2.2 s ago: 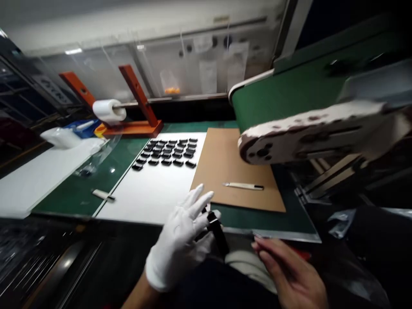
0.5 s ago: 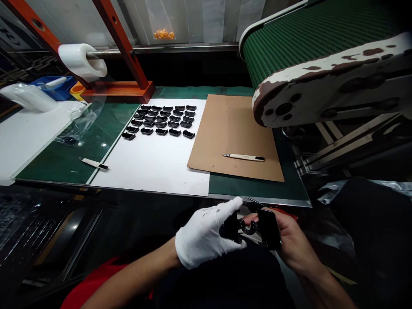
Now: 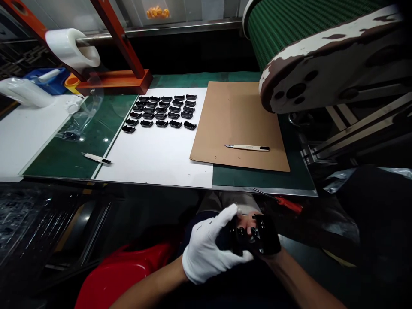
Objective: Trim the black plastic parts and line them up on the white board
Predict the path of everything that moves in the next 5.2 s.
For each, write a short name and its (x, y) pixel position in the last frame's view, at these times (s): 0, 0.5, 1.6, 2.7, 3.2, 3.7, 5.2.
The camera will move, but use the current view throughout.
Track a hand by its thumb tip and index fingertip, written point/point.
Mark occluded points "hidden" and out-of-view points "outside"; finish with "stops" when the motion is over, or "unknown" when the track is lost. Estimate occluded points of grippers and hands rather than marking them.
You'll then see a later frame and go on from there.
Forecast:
white-handled trimming knife: (248, 148) (248, 148) (248, 148) (248, 148) (248, 148) (248, 148) (256, 195)
glossy black plastic part: (228, 235) (224, 226) (211, 150) stops
glossy black plastic part: (267, 234) (263, 222) (250, 204) (226, 236) (229, 222) (223, 211) (214, 204)
black plastic runner: (247, 233) (244, 221) (268, 209) (238, 231) (239, 220) hidden hidden
left hand: (250, 253)/(238, 207) (249, 245)/(235, 199) (234, 196)/(230, 155) (234, 244)/(232, 218) (219, 220)/(232, 206) (226, 216)/(231, 192) (234, 223)/(218, 178)

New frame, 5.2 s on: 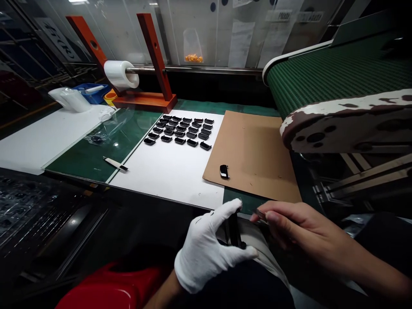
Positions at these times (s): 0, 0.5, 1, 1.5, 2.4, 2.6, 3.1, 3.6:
white-handled trimming knife: (283, 227) (296, 237) (308, 240) (312, 240) (315, 240) (312, 238) (290, 246) (270, 254)
glossy black plastic part: (234, 229) (243, 237) (246, 237) (248, 239) (250, 236) (249, 234) (244, 230) (237, 232)
left hand: (255, 254)/(239, 202) (263, 266)/(244, 200) (265, 266)/(246, 202) (268, 264)/(247, 203) (268, 258)/(249, 202) (264, 254)/(248, 203) (260, 250)/(249, 198) (251, 246)/(240, 199)
right hand: (265, 213)/(255, 226) (247, 277)/(263, 244) (244, 277)/(266, 240) (245, 279)/(267, 241) (249, 273)/(267, 239) (249, 266)/(268, 245) (266, 253)/(258, 238) (252, 240)/(248, 245)

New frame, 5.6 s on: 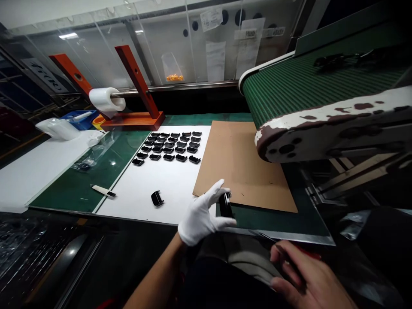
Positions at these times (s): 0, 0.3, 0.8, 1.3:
white-handled trimming knife: (286, 262) (303, 267) (312, 274) (329, 276)
glossy black plastic part: (225, 206) (252, 260) (255, 273) (257, 267)
left hand: (236, 225)/(223, 180) (271, 305)/(244, 215) outside/(244, 222) outside/(247, 224)
right hand: (267, 284)/(276, 267) (251, 308)/(281, 267) outside/(275, 268) outside/(278, 264)

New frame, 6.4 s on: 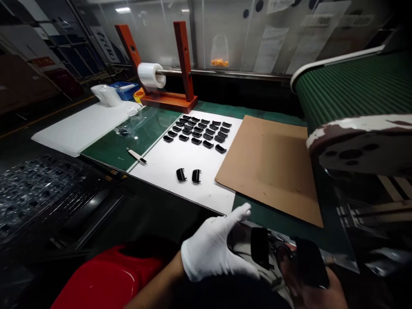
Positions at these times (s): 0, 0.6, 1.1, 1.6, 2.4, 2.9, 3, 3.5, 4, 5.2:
white-handled trimming knife: hidden (299, 270) (310, 264) (283, 253) (313, 292) (319, 273) (310, 266) (307, 267) (304, 279) outside
glossy black plastic part: hidden (253, 245) (247, 250) (238, 261) (234, 233) (235, 179) stops
glossy black plastic part: hidden (302, 257) (296, 267) (282, 272) (283, 281) (281, 249) (273, 248) (264, 247) (249, 254) (255, 237)
black plastic runner: hidden (275, 249) (271, 253) (261, 263) (266, 269) (300, 254) (293, 249) (284, 254) (269, 255) hidden
left hand: (263, 284)/(252, 206) (270, 282)/(263, 205) (259, 274)/(277, 223) (266, 306)/(250, 230) (239, 245)/(248, 227) (250, 225)/(252, 183) (264, 278)/(267, 205) (278, 272)/(275, 216) (258, 263)/(261, 228) (264, 257)/(261, 214)

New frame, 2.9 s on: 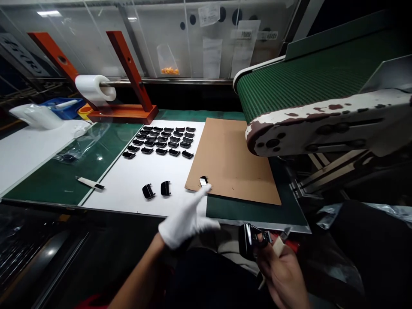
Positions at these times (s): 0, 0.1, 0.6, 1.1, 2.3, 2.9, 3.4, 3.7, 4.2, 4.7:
white-handled trimming knife: (276, 251) (269, 248) (267, 250) (265, 263) (392, 268) (265, 267) (278, 261) (278, 264) (281, 262) (281, 261)
glossy black plastic part: (247, 241) (240, 243) (231, 245) (219, 256) (223, 237) (216, 251) (220, 262) (222, 261) (222, 257) (223, 254)
black plastic runner: (261, 239) (255, 237) (248, 245) (236, 251) hidden hidden hidden hidden hidden hidden
left hand: (220, 226)/(214, 186) (235, 276)/(227, 204) (246, 264)/(234, 212) (229, 262)/(224, 228) (234, 254)/(225, 213) (237, 279)/(218, 219) (239, 289)/(223, 224) (240, 287)/(223, 224) (242, 281)/(224, 223) (243, 279)/(224, 222)
right hand: (259, 238)/(259, 249) (252, 238)/(252, 245) (256, 238)/(242, 239) (238, 246)/(235, 245) (377, 242)/(405, 243) (223, 297)/(233, 259) outside/(244, 260) (216, 307)/(245, 261) (220, 301)/(248, 258) (222, 299)/(248, 259)

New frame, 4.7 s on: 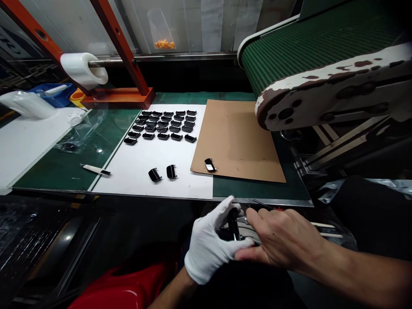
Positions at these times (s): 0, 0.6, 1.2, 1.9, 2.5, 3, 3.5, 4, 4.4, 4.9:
white-handled trimming knife: (290, 226) (286, 225) (276, 229) (248, 229) (239, 238) (240, 236) (259, 232) (288, 227) (295, 231) (292, 226)
glossy black plastic part: (210, 165) (210, 165) (210, 165) (210, 165) (210, 165) (212, 166) (218, 177) (247, 226) (247, 227) (243, 223)
glossy black plastic part: (233, 224) (232, 221) (231, 225) (213, 217) (186, 180) stops
left hand: (253, 243)/(232, 197) (251, 236)/(230, 196) (249, 238)/(231, 202) (225, 222)/(210, 190) (189, 189)/(185, 167) (222, 181)/(214, 150) (227, 188)/(218, 157) (267, 252)/(243, 190) (267, 252)/(243, 193) (262, 242)/(238, 195)
right hand: (235, 259)/(256, 227) (234, 251)/(255, 228) (235, 253)/(250, 232) (232, 244)/(245, 235) (228, 244)/(230, 249) (234, 245)/(229, 245) (249, 242)/(251, 238) (250, 265)/(262, 222) (253, 265)/(263, 227) (249, 254)/(261, 225)

